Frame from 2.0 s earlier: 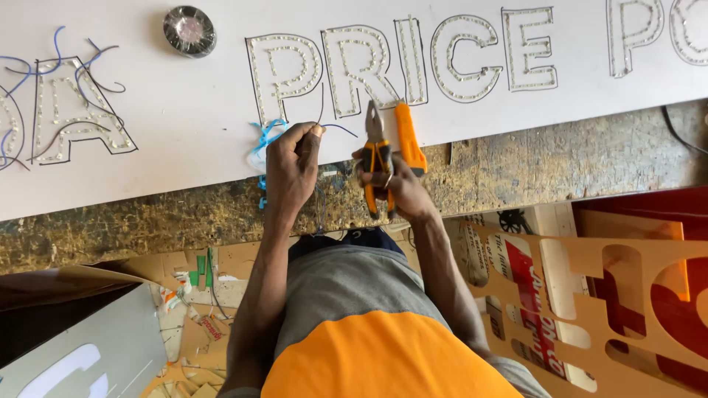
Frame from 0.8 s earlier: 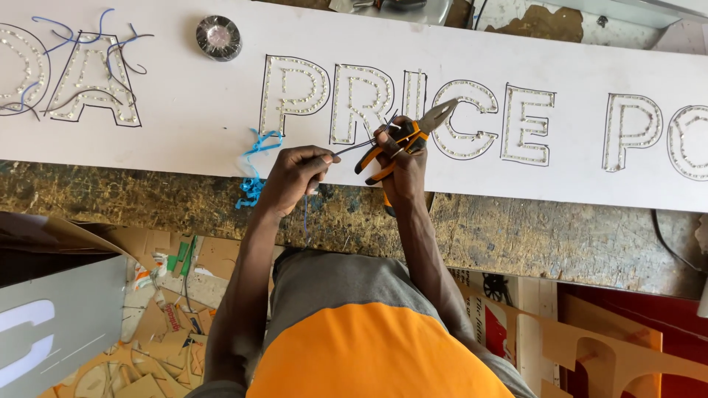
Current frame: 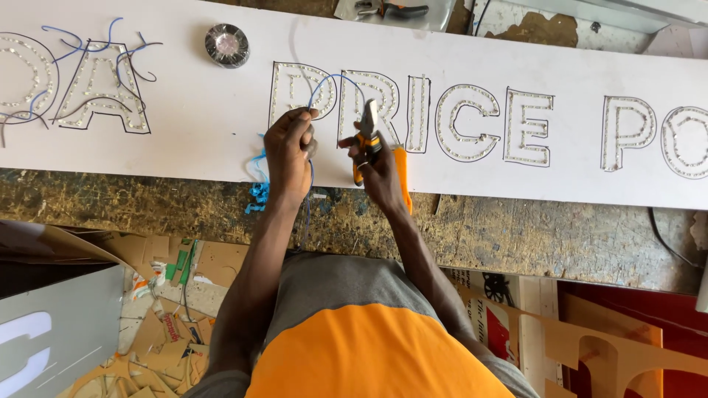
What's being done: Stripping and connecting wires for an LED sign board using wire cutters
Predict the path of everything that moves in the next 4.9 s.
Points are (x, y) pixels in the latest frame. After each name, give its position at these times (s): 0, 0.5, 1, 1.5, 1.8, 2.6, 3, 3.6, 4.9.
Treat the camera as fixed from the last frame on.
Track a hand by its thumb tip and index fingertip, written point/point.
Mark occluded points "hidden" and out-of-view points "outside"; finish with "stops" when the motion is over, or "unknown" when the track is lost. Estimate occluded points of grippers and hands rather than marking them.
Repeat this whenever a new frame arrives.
orange and black pliers: (367, 137) (352, 146) (332, 150) (331, 148) (323, 146) (318, 147) (311, 125) (296, 159) (361, 169)
long blue and black wire pair: (311, 107) (332, 121) (317, 137) (318, 144) (309, 144) (298, 143) (245, 167) (255, 174) (297, 177)
tangle of blue plastic strip: (258, 195) (258, 195) (258, 195) (258, 195) (258, 195) (258, 195) (258, 195) (258, 195) (281, 200)
left hand: (309, 116)/(317, 110) (332, 129)/(341, 103) (318, 149)/(321, 115) (315, 144)/(311, 122) (310, 140)/(314, 151) (302, 142)/(305, 148) (244, 125)/(252, 133) (254, 166)/(258, 174) (265, 174)/(278, 160)
right hand: (353, 149)/(355, 127) (354, 177)/(346, 138) (330, 173)/(332, 134) (321, 171)/(327, 166) (316, 162)/(325, 157) (311, 160)/(319, 143) (317, 151)/(311, 109) (267, 170)/(276, 134) (333, 168)/(349, 152)

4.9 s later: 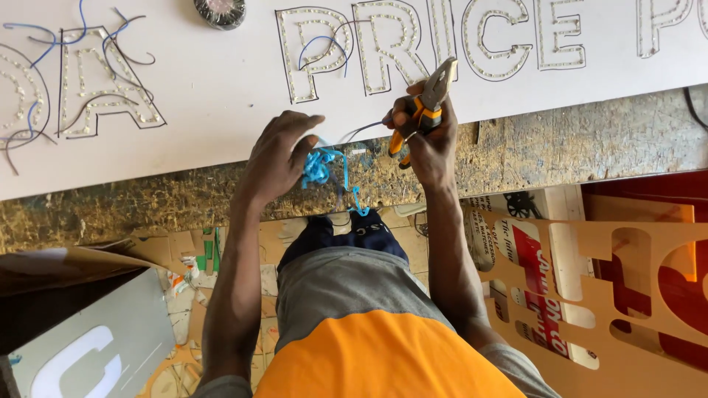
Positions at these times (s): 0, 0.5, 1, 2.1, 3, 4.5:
orange and black pliers: (426, 108) (422, 104) (362, 112) (324, 93) (423, 84) (352, 96)
long blue and black wire pair: (356, 133) (354, 154) (319, 165) (258, 158) (325, 121) (348, 109)
tangle of blue plastic strip: (319, 165) (322, 173) (154, 193) (184, 273) stops
left hand: (315, 138)/(323, 120) (321, 193)/(313, 173) (173, 240)/(106, 195) (251, 176)/(260, 172) (322, 130)/(330, 128) (352, 94)/(331, 21)
right hand: (394, 114)/(409, 91) (391, 113)/(401, 91) (337, 127)/(343, 105) (292, 107)/(299, 77) (399, 90)/(413, 63) (355, 117)/(350, 92)

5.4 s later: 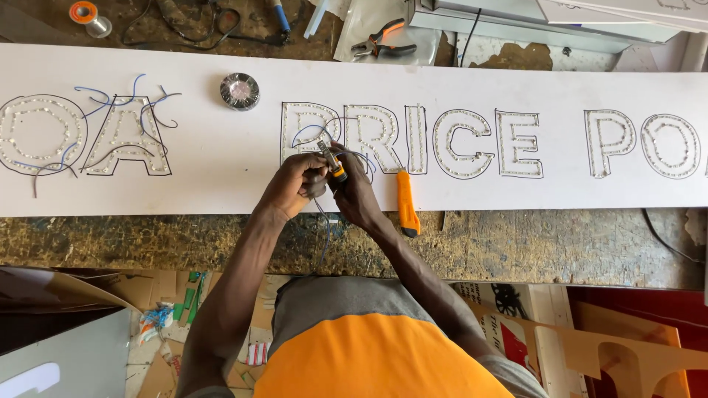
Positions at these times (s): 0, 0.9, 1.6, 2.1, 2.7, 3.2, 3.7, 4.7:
orange and black pliers: (334, 166) (326, 170) (326, 178) (340, 172) (353, 174) (342, 159) (296, 177) (290, 177)
long blue and black wire pair: (319, 199) (299, 204) (296, 218) (290, 210) (272, 196) (256, 189) (262, 170) (266, 186)
left hand: (325, 164)/(325, 173) (299, 150)/(305, 160) (318, 164)/(321, 166) (310, 174)/(312, 180) (261, 204)/(267, 212) (256, 195)/(266, 194) (262, 158)/(266, 140) (272, 169)/(270, 165)
right hand: (328, 174)/(330, 153) (337, 185)/(326, 156) (355, 199)/(334, 164) (325, 187)/(323, 166) (339, 190)/(337, 165) (323, 165)/(331, 150) (294, 199)/(294, 163) (283, 193)/(285, 177)

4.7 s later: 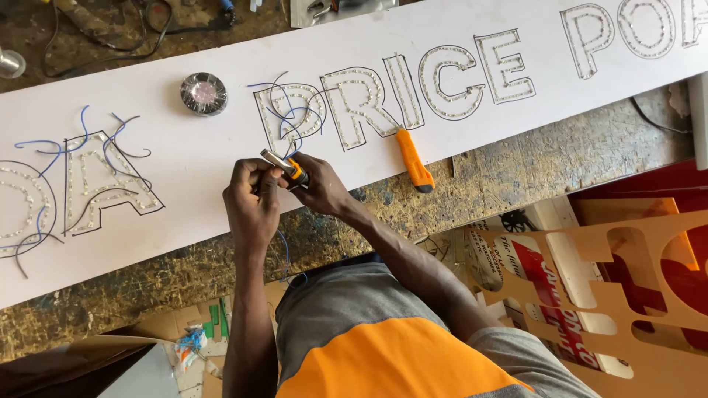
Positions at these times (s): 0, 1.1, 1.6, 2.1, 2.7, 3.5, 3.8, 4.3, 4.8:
orange and black pliers: (290, 169) (296, 174) (304, 168) (305, 160) (323, 171) (344, 191) (344, 197) (351, 168) (354, 153)
long blue and black wire pair: (277, 188) (280, 212) (293, 213) (267, 215) (288, 209) (322, 215) (319, 212) (288, 200) (264, 211)
left hand: (277, 168)/(273, 165) (283, 176)/(289, 180) (291, 166)/(295, 183) (264, 153)/(268, 152) (288, 164)/(295, 168) (322, 193)/(329, 202) (314, 201)/(321, 209) (277, 210)/(286, 214) (252, 221)/(261, 220)
right hand: (289, 188)/(286, 171) (294, 179)/(289, 159) (299, 174)/(304, 160) (321, 179)/(292, 152) (339, 181)/(317, 161) (321, 202)/(319, 189) (319, 207)/(317, 196) (326, 171)/(330, 165) (327, 154)/(333, 149)

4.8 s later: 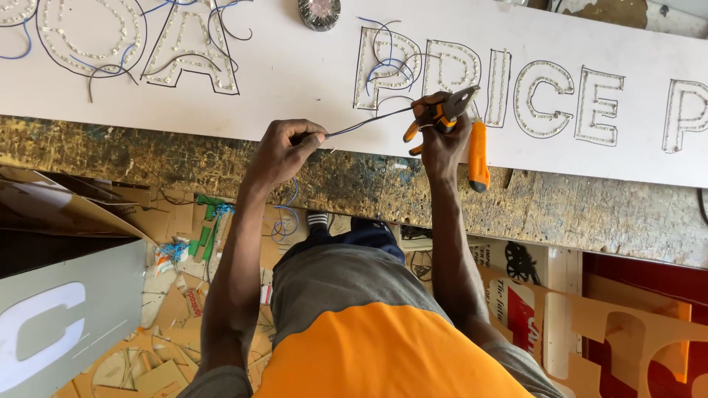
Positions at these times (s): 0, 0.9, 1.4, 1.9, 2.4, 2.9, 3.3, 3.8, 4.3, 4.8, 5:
orange and black pliers: (442, 115) (435, 124) (430, 122) (370, 133) (363, 130) (356, 131) (351, 133) (362, 133) (357, 125) (366, 115) (362, 120)
long blue and black wire pair: (334, 134) (348, 135) (340, 129) (309, 96) (348, 131) (331, 159) (321, 162) (329, 162) (333, 147) (281, 158) (303, 156)
left hand: (319, 138)/(327, 141) (333, 139)/(341, 137) (325, 136)/(333, 138) (305, 106)/(308, 95) (354, 122)/(346, 89) (346, 127)/(340, 102) (334, 133)/(339, 142) (349, 130)/(350, 138) (341, 124)/(343, 132) (287, 88)/(293, 94) (320, 102)/(326, 108)
right hand: (416, 106)/(426, 102) (410, 114)/(421, 110) (405, 121)/(416, 105) (363, 154)/(359, 127) (363, 163)/(352, 123) (345, 148)/(340, 138) (348, 148)/(344, 134) (359, 132)/(352, 109) (355, 141)/(354, 128) (379, 137)/(365, 99) (377, 143)/(358, 100)

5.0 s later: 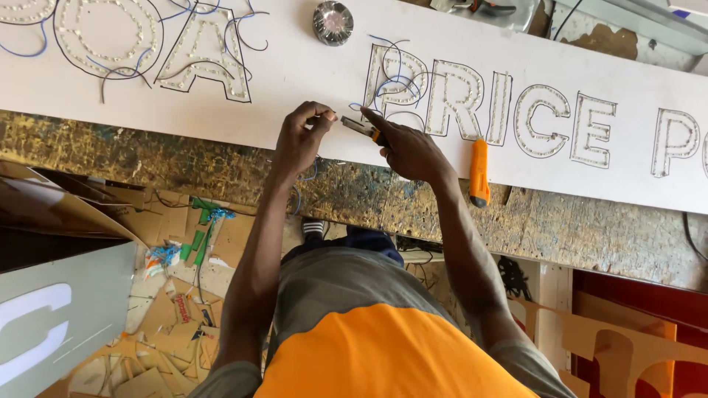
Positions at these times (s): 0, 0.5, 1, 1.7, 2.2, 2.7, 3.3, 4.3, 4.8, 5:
orange and black pliers: (370, 132) (383, 127) (360, 128) (403, 95) (358, 135) (342, 139) (344, 147) (356, 145) (366, 149) (367, 141)
long blue and black wire pair: (310, 164) (327, 164) (309, 162) (309, 154) (292, 106) (319, 131) (321, 148) (337, 164) (346, 164) (354, 149)
left hand: (329, 112)/(335, 118) (346, 137)/(351, 144) (314, 161)/(319, 170) (297, 166)/(309, 169) (290, 112)/(298, 103) (323, 127)/(327, 93) (327, 144)/(330, 80) (347, 139)/(349, 149) (356, 138)/(357, 149) (356, 137)/(354, 147)
right hand: (383, 155)/(366, 112) (359, 150)/(366, 124) (335, 146)/(338, 127) (371, 100)/(386, 83) (342, 138)/(345, 126) (338, 163)/(337, 132) (334, 166)/(333, 141) (343, 152)/(349, 118) (353, 156)/(361, 145) (361, 162)/(363, 144)

